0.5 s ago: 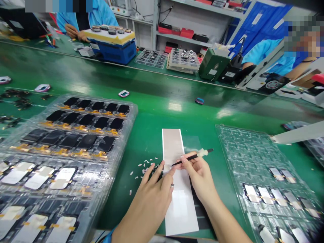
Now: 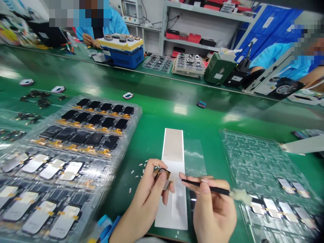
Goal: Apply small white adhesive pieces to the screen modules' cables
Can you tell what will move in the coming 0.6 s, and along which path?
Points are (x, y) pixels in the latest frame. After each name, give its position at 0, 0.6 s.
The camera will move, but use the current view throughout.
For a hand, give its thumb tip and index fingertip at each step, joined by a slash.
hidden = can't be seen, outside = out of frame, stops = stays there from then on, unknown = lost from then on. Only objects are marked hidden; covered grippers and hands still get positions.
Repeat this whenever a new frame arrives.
right hand: (204, 182)/(202, 183) (197, 182)/(195, 183)

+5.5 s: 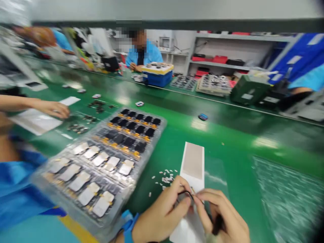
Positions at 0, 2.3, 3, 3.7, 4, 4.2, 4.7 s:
black tweezers with taped grip: (217, 226) hidden (198, 222) (226, 213) (225, 207) (225, 207) (219, 213)
screen module with orange cable: (185, 196) (179, 191) (181, 195) (178, 194) (182, 198) stops
left hand: (191, 200)/(193, 199) (187, 191)/(193, 193) (187, 194)/(191, 198) (185, 192)/(183, 195) (189, 198)/(185, 201) (190, 198)/(185, 202) (186, 197)/(185, 199)

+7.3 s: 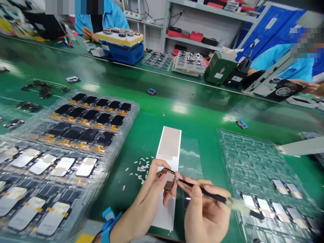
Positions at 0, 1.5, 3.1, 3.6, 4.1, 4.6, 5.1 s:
black tweezers with taped grip: (219, 198) (244, 202) (235, 200) (220, 211) (208, 212) (208, 206) (209, 206)
screen module with orange cable: (169, 180) (163, 180) (171, 180) (162, 178) (162, 175) (162, 174) (162, 173)
left hand: (166, 169)/(171, 174) (171, 174)/(165, 180) (180, 183)/(186, 178) (169, 178)/(180, 169) (164, 177)/(173, 155) (162, 178)/(170, 153) (162, 178)/(171, 154)
right hand: (198, 183)/(204, 189) (215, 185)/(224, 190) (216, 189)/(225, 192) (192, 193)/(209, 202) (179, 190)/(196, 199) (180, 185)/(193, 194) (181, 185)/(192, 193)

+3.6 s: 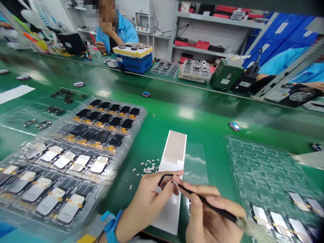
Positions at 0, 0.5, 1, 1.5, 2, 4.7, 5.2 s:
black tweezers with taped grip: (223, 213) (211, 213) (210, 207) (212, 207) (211, 207) hidden hidden
screen module with orange cable: (167, 180) (167, 177) (168, 176) (168, 175) (168, 175) (63, 129) (63, 129)
screen module with orange cable: (77, 130) (77, 130) (77, 130) (77, 130) (77, 130) (77, 130) (69, 127)
left hand: (174, 180)/(184, 172) (168, 179)/(178, 158) (167, 179)/(175, 156) (167, 180)/(176, 156) (168, 178)/(176, 156) (64, 121)/(67, 120) (74, 131)/(73, 132)
right hand: (196, 195)/(211, 203) (183, 191)/(199, 199) (184, 187)/(196, 194) stops

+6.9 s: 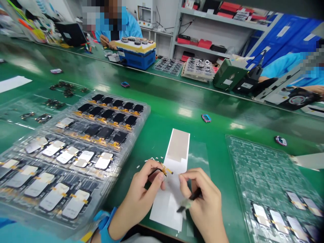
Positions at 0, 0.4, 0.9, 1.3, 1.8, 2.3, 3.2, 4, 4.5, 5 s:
black tweezers with taped grip: (189, 200) (199, 183) (198, 183) (195, 189) (214, 156) (206, 158) (228, 190) (223, 198) (233, 205) (202, 186)
screen module with orange cable: (156, 174) (162, 186) (164, 184) (164, 182) (173, 178) (172, 176) (170, 173) (175, 177) (167, 182) (73, 130)
left hand: (162, 173)/(163, 176) (169, 186)/(168, 186) (170, 185)/(167, 186) (168, 182)/(167, 185) (174, 178)/(178, 178) (175, 179)/(183, 176) (173, 168)/(176, 169) (174, 169)/(178, 172) (173, 184)/(169, 184) (81, 119)/(73, 126)
right hand: (182, 177)/(181, 184) (180, 178)/(176, 177) (174, 183)/(174, 191) (172, 182)/(172, 188) (203, 155)/(196, 162) (193, 154)/(194, 157) (210, 178)/(212, 179) (203, 184)/(206, 188) (210, 187)/(218, 192) (203, 185)/(202, 184)

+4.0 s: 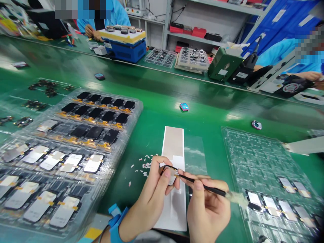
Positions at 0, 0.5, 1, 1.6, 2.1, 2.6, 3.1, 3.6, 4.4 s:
black tweezers with taped grip: (219, 192) (228, 200) (198, 181) (223, 185) (177, 223) (164, 205) (168, 166) (176, 164) (176, 173)
screen module with orange cable: (170, 175) (162, 180) (56, 133) (58, 132) stops
screen module with orange cable: (79, 131) (79, 131) (79, 131) (80, 127) (149, 188) (154, 178) (145, 170) (151, 176) (152, 177)
left hand: (168, 167)/(173, 170) (167, 182)/(163, 182) (64, 121)/(56, 128) (76, 133)/(90, 119) (154, 186)/(161, 183) (161, 175)/(164, 179) (148, 167)/(150, 173) (156, 175)/(154, 177) (156, 175)/(153, 176)
right hand: (198, 180)/(201, 184) (206, 183)/(213, 187) (199, 180)/(198, 179) (212, 179)/(212, 176) (168, 190)/(161, 187) (171, 179)/(162, 174) (169, 164)/(167, 169) (159, 170)/(162, 186) (160, 173)/(159, 180)

